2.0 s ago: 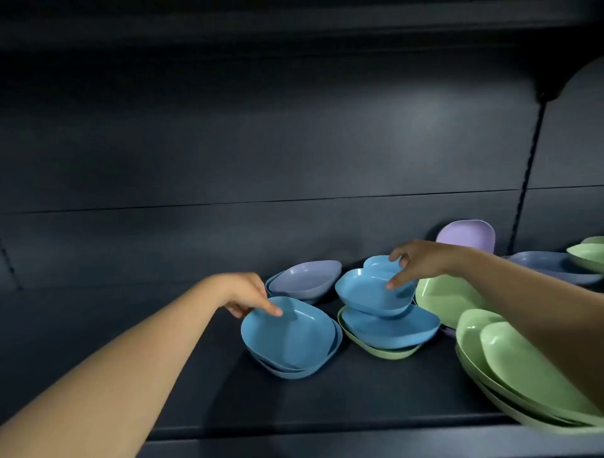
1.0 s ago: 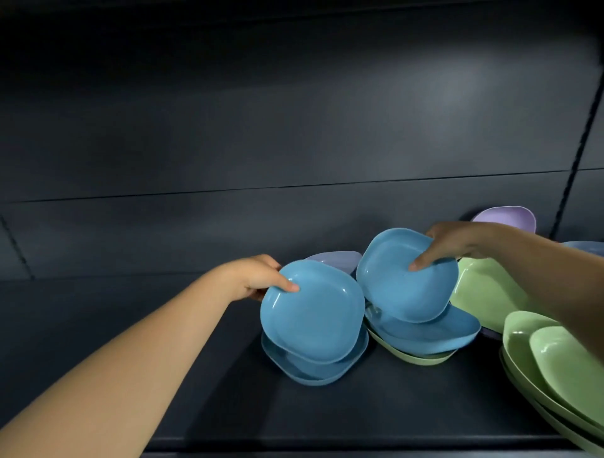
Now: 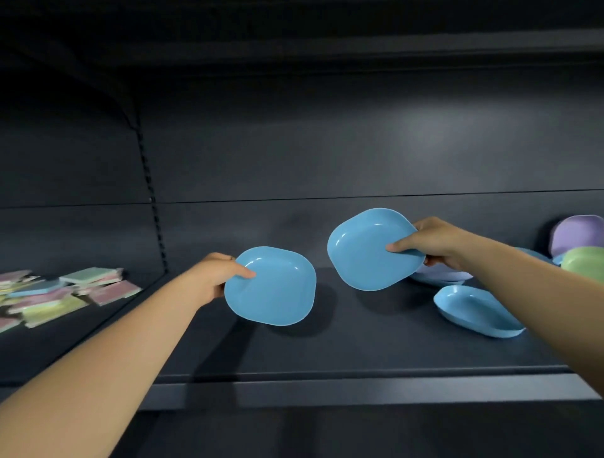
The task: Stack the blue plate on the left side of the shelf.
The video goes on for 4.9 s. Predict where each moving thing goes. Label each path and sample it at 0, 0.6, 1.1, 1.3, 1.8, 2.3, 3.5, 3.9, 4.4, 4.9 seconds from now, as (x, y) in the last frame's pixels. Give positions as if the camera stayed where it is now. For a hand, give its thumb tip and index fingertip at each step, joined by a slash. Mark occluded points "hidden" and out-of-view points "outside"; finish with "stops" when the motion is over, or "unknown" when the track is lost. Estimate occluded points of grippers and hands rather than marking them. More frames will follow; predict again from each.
blue plate: (271, 285) (102, 333) (78, 342) (57, 359) (57, 359) hidden hidden hidden hidden hidden
blue plate: (375, 249) (289, 287) (257, 297) (228, 307) (207, 316) (203, 327) (196, 325) stops
left hand: (254, 278)/(251, 274) (167, 322)/(159, 318) (165, 299)/(163, 310) (163, 297)/(164, 311) (172, 324)/(168, 311) (165, 338)/(170, 312) (459, 288)/(434, 276) (470, 321)/(439, 307) (466, 323)/(428, 308) (461, 323)/(424, 308)
right hand: (388, 250)/(394, 250) (285, 290)/(300, 292) (255, 301)/(263, 303) (229, 312)/(237, 313) (201, 332)/(221, 325) (195, 346)/(219, 321) (556, 277)/(561, 247) (570, 299)/(580, 288) (561, 307)/(580, 295) (559, 306)/(586, 293)

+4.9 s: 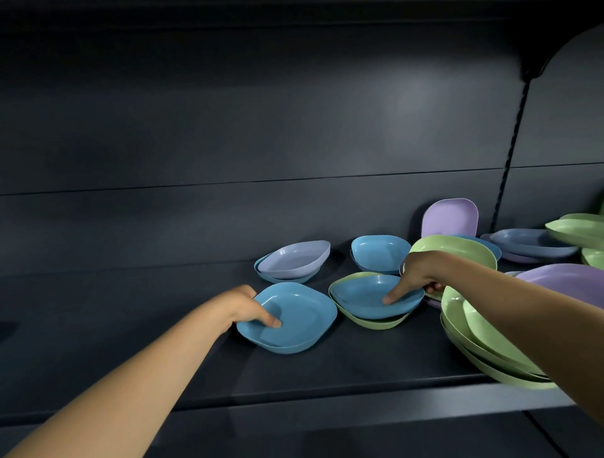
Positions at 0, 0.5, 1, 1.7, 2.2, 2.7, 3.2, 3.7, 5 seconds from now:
blue plate: (287, 317) (290, 315) (240, 286) outside outside outside outside hidden hidden
blue plate: (377, 296) (372, 278) (339, 249) (77, 273) (65, 301) (65, 303) outside outside outside
left hand: (279, 326)/(259, 308) (281, 321)/(258, 303) (230, 285)/(224, 277) outside outside outside outside outside (229, 251)/(226, 225)
right hand: (384, 302)/(414, 287) (385, 281)/(406, 268) (344, 250)/(349, 249) (35, 292)/(58, 293) (22, 323)/(46, 317) (25, 324)/(48, 319) outside outside (296, 255)/(315, 214)

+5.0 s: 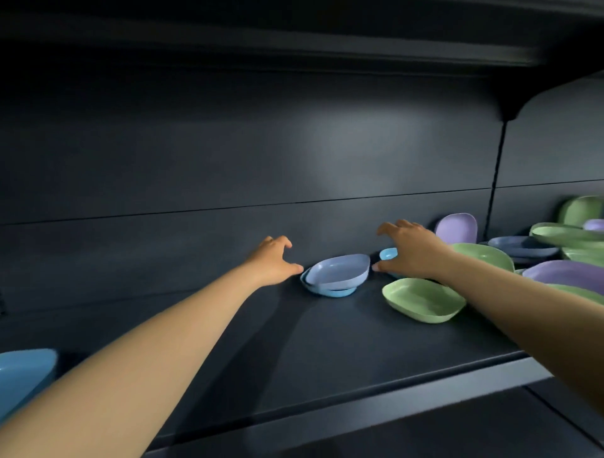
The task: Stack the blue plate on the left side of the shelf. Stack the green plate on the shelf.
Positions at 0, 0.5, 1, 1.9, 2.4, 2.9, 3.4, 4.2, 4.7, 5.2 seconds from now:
blue plate: (329, 291) (329, 291) (329, 291) (327, 284) (296, 276) (104, 290) outside outside outside outside
periwinkle plate: (338, 271) (338, 271) (338, 271) (366, 260) (358, 246) (224, 285) (145, 358) (154, 369) (143, 376) (143, 375)
left hand: (304, 266)/(290, 243) (345, 261)/(326, 248) (318, 267)/(298, 261) (313, 277)/(309, 278) (267, 293)/(270, 288) (80, 322)/(75, 316) outside outside outside (21, 340)/(17, 320)
right hand: (370, 264)/(376, 230) (419, 251)/(421, 228) (370, 255)/(374, 242) (386, 253)/(386, 250) (382, 245)/(383, 243) (254, 279)/(251, 275) (169, 344)/(174, 335) (172, 363)/(188, 354) (172, 369)/(169, 365) (189, 340)/(217, 317)

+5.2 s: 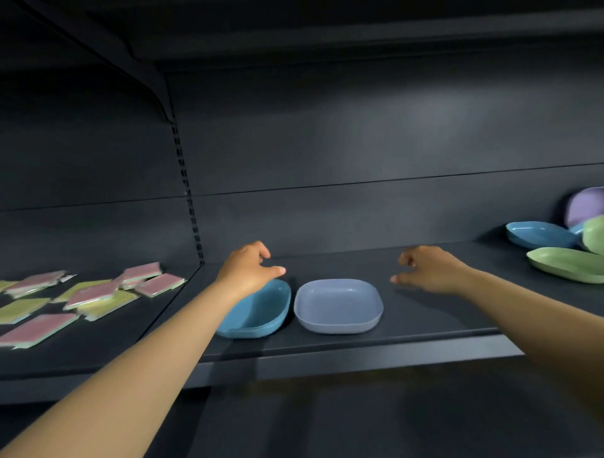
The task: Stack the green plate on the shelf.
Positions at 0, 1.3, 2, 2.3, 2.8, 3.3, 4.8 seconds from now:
green plate: (568, 263) (574, 268) (560, 252) (552, 228) (468, 226) (438, 277) (449, 322)
green plate: (595, 234) outside (597, 233) (582, 201) (528, 191) (506, 221) (449, 280)
left hand: (283, 266)/(269, 255) (564, 272)/(529, 260) (545, 262)/(514, 254) (527, 235)/(512, 229) (438, 228)/(427, 222) (407, 277)/(407, 267) (418, 270)/(411, 264)
right hand: (389, 277)/(399, 264) outside outside outside (557, 191)/(554, 181) (532, 222)/(528, 220) (466, 271)/(479, 271)

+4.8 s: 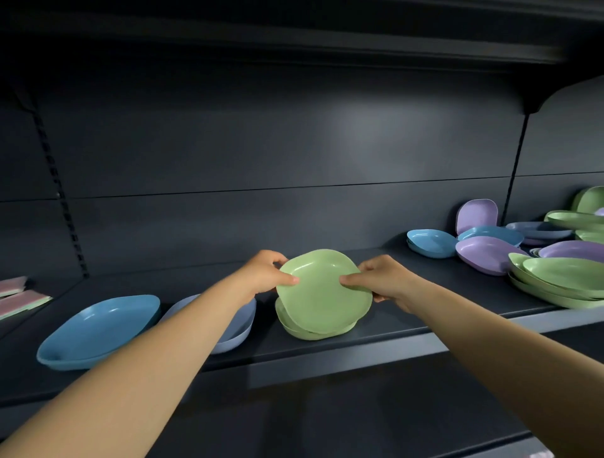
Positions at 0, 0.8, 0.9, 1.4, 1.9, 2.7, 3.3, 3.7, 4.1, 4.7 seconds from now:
green plate: (324, 291) (317, 309) (317, 310) (330, 316) stops
green plate: (566, 273) (566, 273) (566, 273) (566, 273) (566, 273) (561, 280) (549, 245) (479, 229) (388, 245) (361, 254)
green plate: (518, 263) (518, 263) (518, 263) (518, 263) (518, 263) (520, 274) (501, 240) (438, 226) (331, 251) (312, 297)
left hand: (298, 281)/(294, 274) (299, 305)/(291, 287) (297, 309)/(291, 292) (310, 292)/(302, 273) (446, 244)/(429, 232) (521, 266)/(515, 266) (483, 229)/(484, 234) (422, 228)/(428, 221) (314, 256)/(319, 249) (288, 302)/(286, 295)
right hand: (339, 281)/(353, 281) (335, 310)/(348, 299) (335, 312)/(348, 300) (351, 286)/(365, 282) (507, 243)/(513, 224) (591, 273)/outside (573, 233)/(573, 232) (501, 214)/(501, 211) (407, 229)/(409, 226) (379, 241)/(384, 239)

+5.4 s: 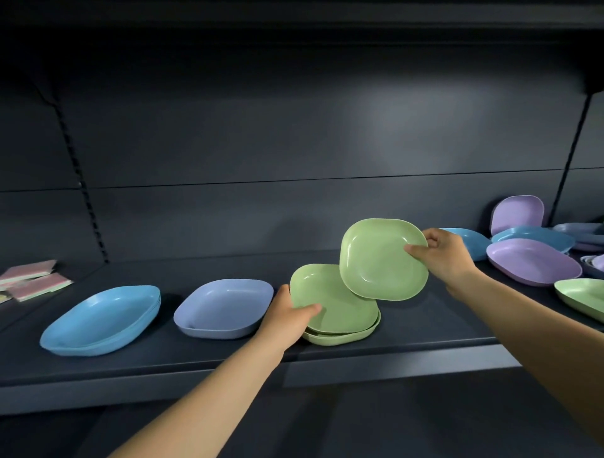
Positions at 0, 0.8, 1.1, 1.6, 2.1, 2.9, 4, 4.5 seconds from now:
green plate: (384, 259) (339, 303) (337, 308) (330, 304) stops
green plate: (330, 300) (340, 337) hidden hidden hidden hidden hidden hidden
green plate: (583, 297) (583, 297) (583, 297) (583, 297) (583, 297) outside (555, 285) (456, 272)
purple plate: outside outside outside outside outside outside outside (501, 233)
left hand: (319, 304)/(308, 291) (316, 283)/(298, 271) (316, 313)/(303, 279) (347, 279)/(335, 248) (521, 262)/(494, 234) (591, 308)/(552, 290) (537, 289)/(511, 280) (441, 276)/(426, 268)
right hand: (406, 245)/(410, 242) (352, 297)/(354, 289) (347, 307)/(350, 295) (410, 258)/(417, 261) outside outside outside (536, 244)/(549, 240)

